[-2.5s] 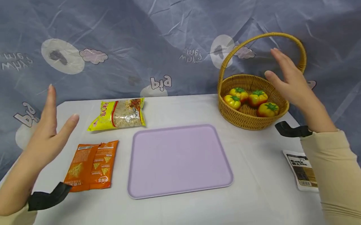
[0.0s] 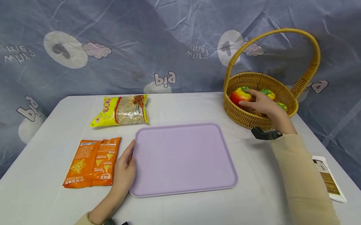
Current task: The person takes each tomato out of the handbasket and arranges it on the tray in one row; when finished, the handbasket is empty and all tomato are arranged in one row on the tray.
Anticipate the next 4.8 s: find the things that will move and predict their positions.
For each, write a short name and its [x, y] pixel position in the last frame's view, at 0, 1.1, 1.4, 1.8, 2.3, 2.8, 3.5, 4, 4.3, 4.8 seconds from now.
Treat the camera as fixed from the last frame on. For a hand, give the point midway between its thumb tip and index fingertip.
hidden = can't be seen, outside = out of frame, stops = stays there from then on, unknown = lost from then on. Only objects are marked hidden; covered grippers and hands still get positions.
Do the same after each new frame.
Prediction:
yellow-red tomato: [241, 97] [156, 128] [150, 133] [146, 133] [146, 133] [147, 136] stops
right hand: [246, 95] [159, 129] [153, 133] [149, 133] [148, 131] [179, 98] [276, 69] [308, 77] [320, 80] [301, 92]

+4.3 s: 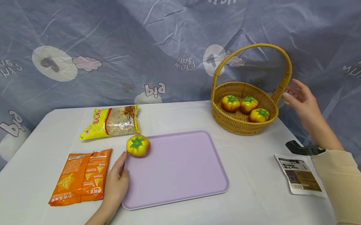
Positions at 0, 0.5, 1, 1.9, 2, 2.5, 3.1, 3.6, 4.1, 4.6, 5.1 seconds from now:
yellow-red tomato: [259, 116] [259, 116] [259, 115] [247, 116] [244, 115] [212, 107] [167, 128] [160, 140] stops
right hand: [293, 87] [279, 98] [261, 113] [245, 117] [242, 115] [210, 104] [164, 128] [157, 140] stops

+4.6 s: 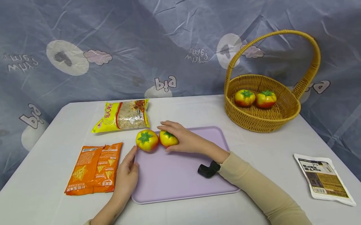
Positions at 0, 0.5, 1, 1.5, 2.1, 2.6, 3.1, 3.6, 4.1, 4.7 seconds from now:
yellow-red tomato: [245, 98] [245, 98] [245, 98] [245, 98] [245, 98] [245, 98] [244, 98] [239, 100] [245, 89] [227, 87]
right hand: [165, 140] [165, 138] [184, 108] [235, 81] [257, 81] [251, 86] [246, 91] [241, 97] [247, 85] [231, 82]

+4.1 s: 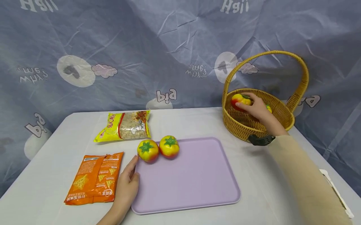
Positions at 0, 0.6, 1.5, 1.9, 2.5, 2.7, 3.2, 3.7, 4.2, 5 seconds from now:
yellow-red tomato: [241, 102] [224, 100] [192, 138] [191, 141] stops
right hand: [243, 98] [228, 96] [193, 138] [191, 142] [190, 143] [190, 143] [201, 124] [250, 80] [280, 86] [266, 103]

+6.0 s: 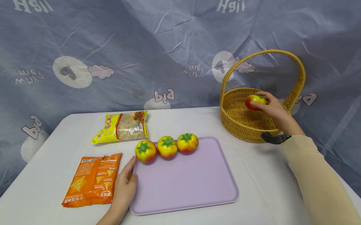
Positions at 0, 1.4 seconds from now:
yellow-red tomato: [256, 103] [209, 141]
right hand: [259, 96] [210, 139]

